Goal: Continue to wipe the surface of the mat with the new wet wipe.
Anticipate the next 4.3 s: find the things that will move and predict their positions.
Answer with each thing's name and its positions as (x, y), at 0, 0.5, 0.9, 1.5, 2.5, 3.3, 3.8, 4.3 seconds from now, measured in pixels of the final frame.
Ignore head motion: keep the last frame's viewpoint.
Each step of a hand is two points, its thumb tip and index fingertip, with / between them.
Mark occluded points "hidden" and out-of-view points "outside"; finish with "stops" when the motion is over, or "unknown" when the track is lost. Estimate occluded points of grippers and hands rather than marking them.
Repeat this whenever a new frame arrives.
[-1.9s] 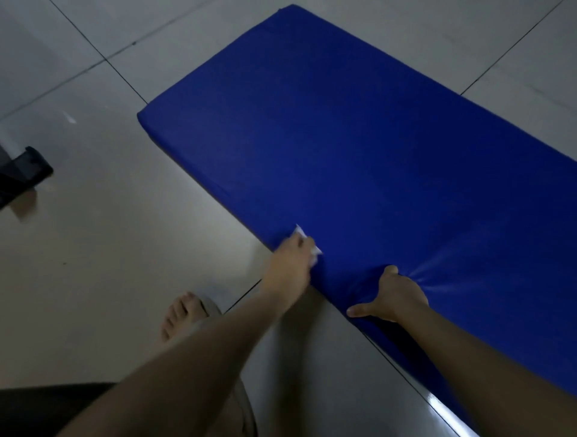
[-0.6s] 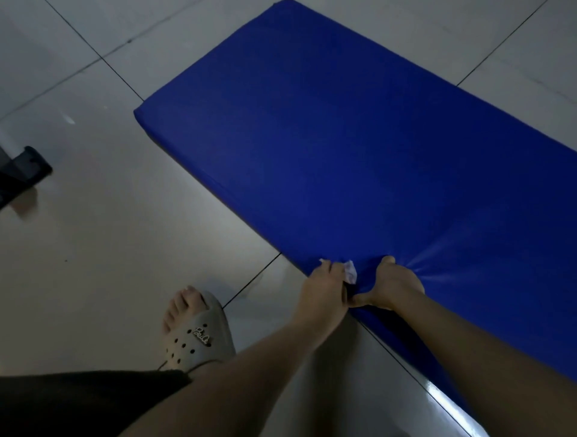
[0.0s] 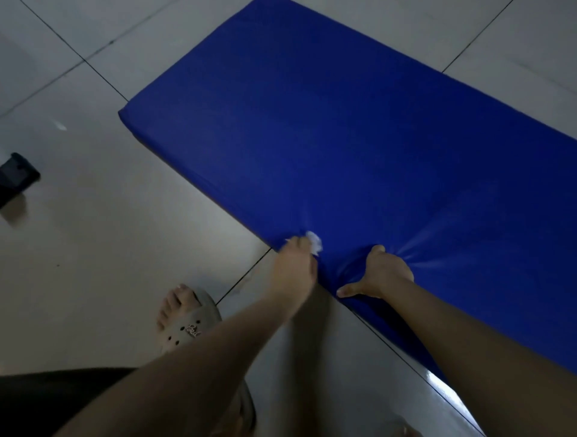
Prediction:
blue exercise mat: (383, 171) (383, 171) (383, 171) (403, 186) (372, 146) (368, 146) stops
white wet wipe: (311, 242) (278, 224) (370, 293) (340, 250) (246, 172) (292, 208) (259, 187) (248, 177)
left hand: (313, 251)/(312, 240) (269, 225)/(267, 217) (370, 300)/(366, 300) (320, 254)/(319, 247) (230, 171)/(230, 170) (284, 210)/(284, 207) (251, 187)/(251, 187) (241, 177)/(239, 172)
right hand: (337, 294)/(380, 255) (336, 295)/(378, 255) (380, 308)/(413, 291) (427, 346)/(437, 312) (357, 269)/(392, 251) stops

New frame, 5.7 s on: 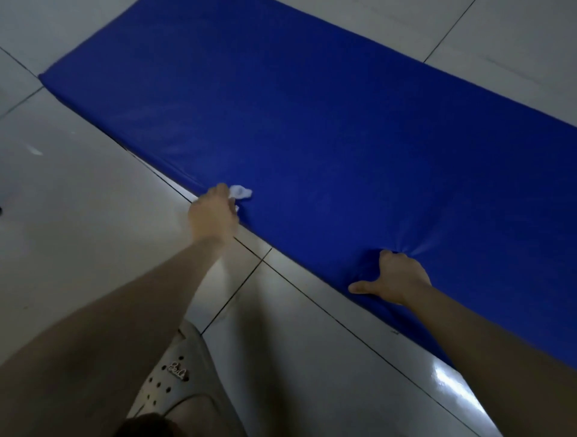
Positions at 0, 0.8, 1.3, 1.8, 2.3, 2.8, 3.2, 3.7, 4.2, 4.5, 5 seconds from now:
white wet wipe: (237, 194) (259, 210) (284, 227) (399, 316) (361, 285) (336, 257) (408, 317) (405, 308) (298, 248) (411, 344) (365, 278)
left hand: (233, 200)/(230, 199) (250, 217)/(247, 211) (278, 233)/(290, 225) (396, 328)/(398, 310) (359, 291)/(359, 293) (328, 261)/(319, 260) (397, 326)/(394, 316) (392, 314)/(392, 304) (292, 252)/(293, 250) (402, 334)/(403, 338) (351, 272)/(355, 278)
right hand: (347, 287)/(383, 262) (347, 287)/(382, 261) (378, 311)/(401, 286) (401, 331)/(434, 288) (401, 332)/(431, 306) (400, 336)/(431, 315) (403, 331)/(429, 309) (404, 332)/(429, 312) (398, 336)/(430, 315) (407, 329)/(430, 314) (409, 344)/(438, 289)

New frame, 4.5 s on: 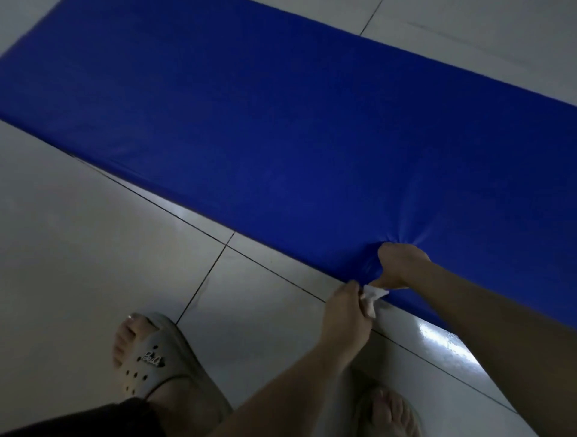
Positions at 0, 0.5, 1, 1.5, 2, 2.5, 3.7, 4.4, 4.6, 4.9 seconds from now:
blue exercise mat: (307, 136) (307, 136) (296, 117) (281, 119) (282, 127) stops
white wet wipe: (371, 298) (324, 247) (286, 192) (180, 194) (209, 206) (275, 251) (247, 221) (244, 220) (287, 243) (223, 212)
left hand: (363, 291)/(364, 295) (311, 242)/(316, 248) (272, 187)/(266, 194) (162, 189)/(169, 188) (203, 200)/(196, 210) (275, 246)/(270, 242) (246, 222)/(245, 223) (245, 228)/(241, 222) (284, 257)/(284, 242) (220, 222)/(211, 203)
right hand: (369, 287)/(388, 270) (368, 298)/(391, 246) (363, 267)/(373, 222) (317, 286)/(334, 236) (317, 291)/(336, 232) (316, 289)/(334, 230) stops

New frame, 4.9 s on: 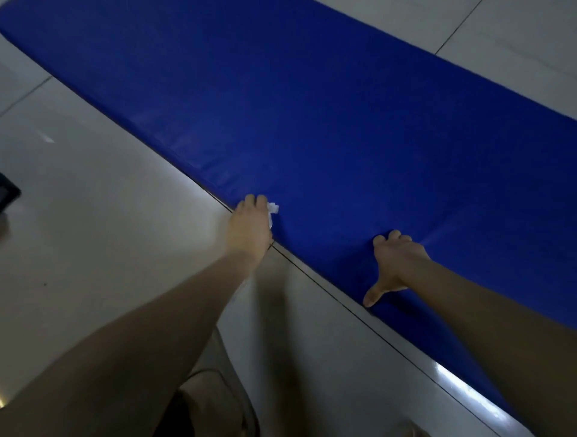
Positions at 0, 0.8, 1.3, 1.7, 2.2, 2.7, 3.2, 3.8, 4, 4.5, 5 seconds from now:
white wet wipe: (271, 212) (296, 229) (311, 246) (379, 293) (324, 252) (359, 290) (384, 287) (370, 291) (343, 273) (359, 281) (367, 293)
left hand: (267, 221)/(261, 200) (297, 239)/(292, 230) (311, 256)/(302, 243) (380, 307)/(378, 294) (320, 253)/(315, 247) (361, 291)/(354, 280) (389, 301)/(381, 293) (359, 276)/(353, 283) (335, 259)/(325, 249) (357, 271)/(333, 246) (354, 278)/(328, 235)
right hand: (360, 308)/(382, 247) (362, 306)/(381, 247) (402, 318)/(435, 268) (410, 335)/(456, 282) (410, 336)/(450, 298) (411, 339)/(449, 315) (410, 338)/(448, 316) (372, 293)/(376, 286) (345, 273)/(351, 272) (367, 284)/(368, 288) (368, 300)/(367, 290)

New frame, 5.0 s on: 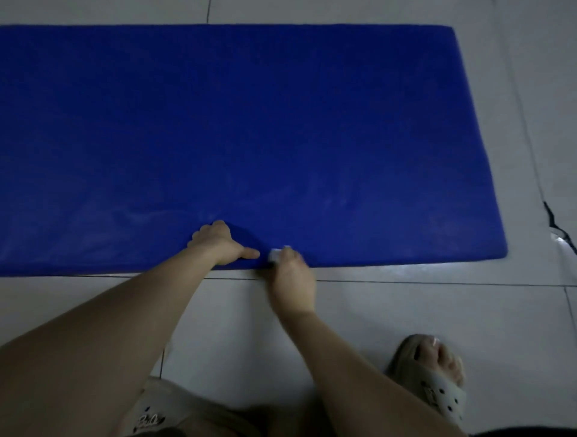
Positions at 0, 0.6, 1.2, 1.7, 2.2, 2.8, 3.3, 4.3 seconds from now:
white wet wipe: (276, 256) (349, 257) (332, 251) (261, 258) (367, 258) (333, 255) (382, 251) (389, 246)
left hand: (260, 252)/(220, 232) (261, 253)/(221, 231) (261, 253)/(221, 232) (260, 251)/(219, 231) (261, 254)/(226, 240) (301, 269)/(279, 229) stops
right hand: (279, 261)/(275, 254) (348, 257)/(354, 259) (332, 254)/(337, 256) (265, 262)/(271, 263) (375, 249)/(391, 258) (332, 257)/(338, 254) (383, 253)/(387, 255) (398, 251)/(406, 249)

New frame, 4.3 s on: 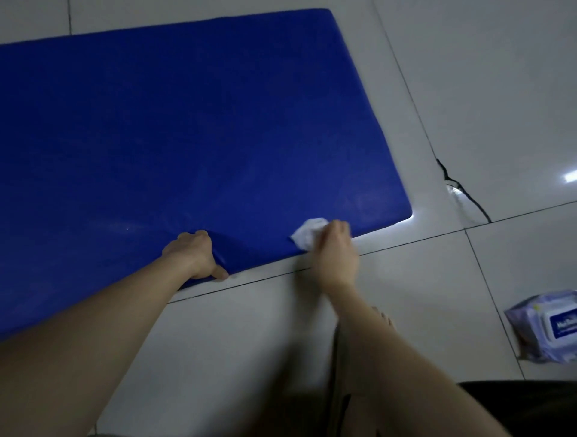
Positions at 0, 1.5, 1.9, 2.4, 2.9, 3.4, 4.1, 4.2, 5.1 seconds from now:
blue exercise mat: (137, 155) (137, 155) (137, 155) (137, 155) (137, 155) (137, 155) (76, 189) (62, 193) outside
white wet wipe: (310, 233) (334, 219) (333, 214) (403, 216) (395, 207) (391, 202) (431, 136) (444, 115) outside
left hand: (230, 277)/(201, 243) (231, 279)/(201, 241) (298, 258)/(280, 222) (296, 260)/(279, 219) (294, 259)/(278, 219) (293, 261)/(278, 219) (250, 239)/(254, 268) (249, 223)/(247, 242) outside
right hand: (319, 235)/(325, 232) (327, 240)/(335, 219) (332, 223)/(335, 214) (407, 219)/(405, 224) (411, 212)/(413, 211) (405, 204)/(411, 208) (423, 134)/(425, 159) (426, 114)/(434, 136) outside

